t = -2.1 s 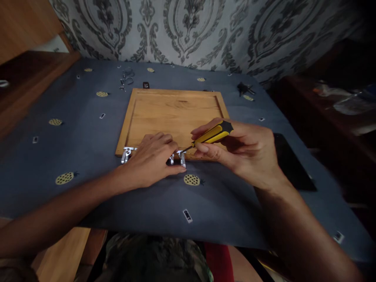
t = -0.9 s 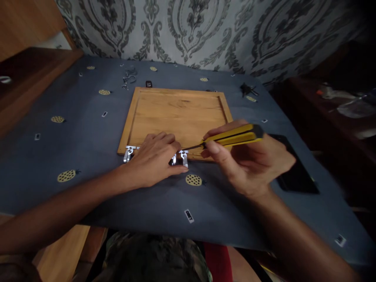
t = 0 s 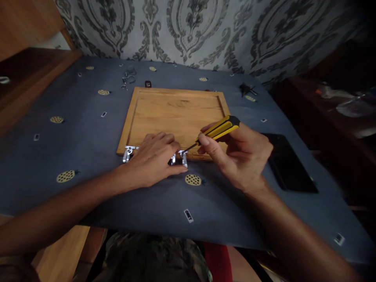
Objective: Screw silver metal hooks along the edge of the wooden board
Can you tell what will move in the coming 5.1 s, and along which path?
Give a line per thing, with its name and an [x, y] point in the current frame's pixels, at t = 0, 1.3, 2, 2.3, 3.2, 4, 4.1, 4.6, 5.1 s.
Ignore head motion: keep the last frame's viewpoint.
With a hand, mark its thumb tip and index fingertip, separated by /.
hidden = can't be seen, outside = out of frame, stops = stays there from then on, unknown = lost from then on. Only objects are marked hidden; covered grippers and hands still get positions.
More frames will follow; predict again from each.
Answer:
yellow and black screwdriver: [216, 132] [214, 135] [225, 131] [221, 132] [217, 132] [215, 134] stops
right hand: [196, 139]/[200, 141] [189, 144]/[198, 142] [202, 133]/[205, 137] [200, 134]/[203, 139] [200, 139]/[202, 143] [192, 143]/[203, 145] [191, 143]/[203, 145] [191, 139]/[204, 146] [202, 138]/[199, 129]

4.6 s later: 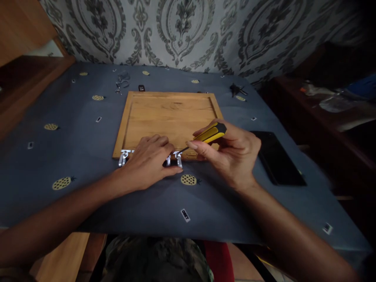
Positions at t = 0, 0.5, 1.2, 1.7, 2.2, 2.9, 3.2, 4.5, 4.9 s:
right hand: [182, 141]/[196, 147] [191, 140]/[189, 131] [187, 145]/[195, 144] [195, 134]/[200, 140] [191, 137]/[198, 141] [185, 144]/[194, 143] [185, 143]/[195, 142] [189, 137]/[196, 138] [192, 137]/[194, 138]

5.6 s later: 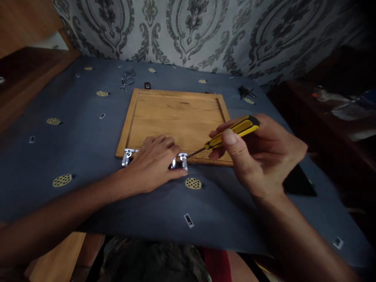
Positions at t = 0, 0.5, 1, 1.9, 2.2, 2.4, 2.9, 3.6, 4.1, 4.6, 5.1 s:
yellow and black screwdriver: [230, 133] [220, 136] [218, 139] [220, 145] [221, 148] [222, 148] [225, 149] [222, 144] [219, 141] [222, 139] [225, 137]
right hand: [216, 132]/[218, 137] [206, 136]/[208, 138] [205, 142]/[205, 140] [205, 151]/[201, 138] [205, 154]/[202, 142] unknown

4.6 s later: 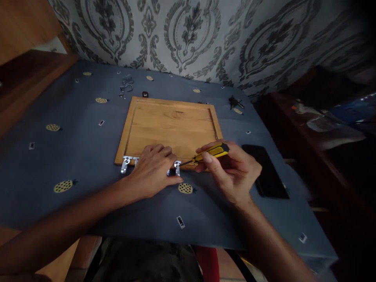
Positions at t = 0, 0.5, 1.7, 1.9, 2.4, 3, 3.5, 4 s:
right hand: [199, 154]/[200, 157] [202, 151]/[204, 151] [189, 153]/[195, 154] [188, 153]/[197, 159] [206, 153]/[207, 153] [197, 154]/[200, 154] [193, 154]/[194, 153] [205, 153]/[206, 152]

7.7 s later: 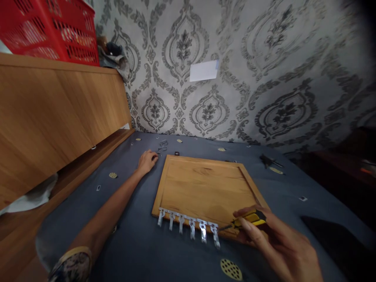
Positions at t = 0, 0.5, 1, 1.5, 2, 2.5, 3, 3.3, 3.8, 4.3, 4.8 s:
yellow and black screwdriver: [246, 221] [247, 221] [247, 220] [250, 222] [253, 222] [253, 221] [253, 220] [253, 220] [254, 220] [254, 222] [253, 223]
left hand: [159, 159]/[157, 154] [158, 159]/[158, 155] [163, 159]/[160, 158] [209, 216]/[211, 218] [214, 227]/[214, 230] [218, 229]/[215, 233] [219, 229]/[215, 232] [220, 230]/[216, 234] [223, 230]/[219, 233] [223, 245]/[217, 225] [215, 250]/[212, 226]
right hand: [239, 222]/[238, 226] [240, 219]/[238, 224] [236, 217]/[239, 226] [238, 218]/[243, 228] [241, 223]/[250, 236] [242, 222]/[246, 228] [241, 221]/[247, 230] [242, 222]/[249, 230] [244, 223]/[249, 232] [241, 223]/[251, 235] [240, 224]/[246, 231]

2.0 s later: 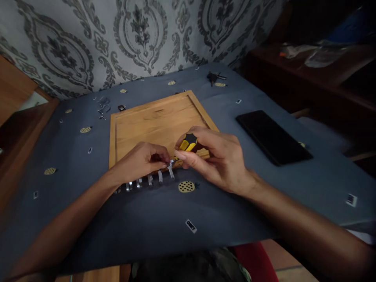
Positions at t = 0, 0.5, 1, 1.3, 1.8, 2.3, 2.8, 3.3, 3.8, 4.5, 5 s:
left hand: [167, 165]/[167, 167] [170, 165]/[168, 169] [171, 164]/[167, 169] [172, 165]/[169, 170] [173, 164]/[171, 168] [175, 176]/[170, 161] [174, 181]/[169, 163] stops
right hand: [172, 154]/[187, 161] [175, 153]/[183, 155] [174, 152]/[184, 156] [175, 152]/[185, 156] [176, 152]/[185, 158] [173, 155]/[187, 159] [172, 156]/[182, 158] [171, 157]/[181, 158] [176, 152]/[182, 154] [175, 153]/[178, 154] [173, 156]/[179, 156]

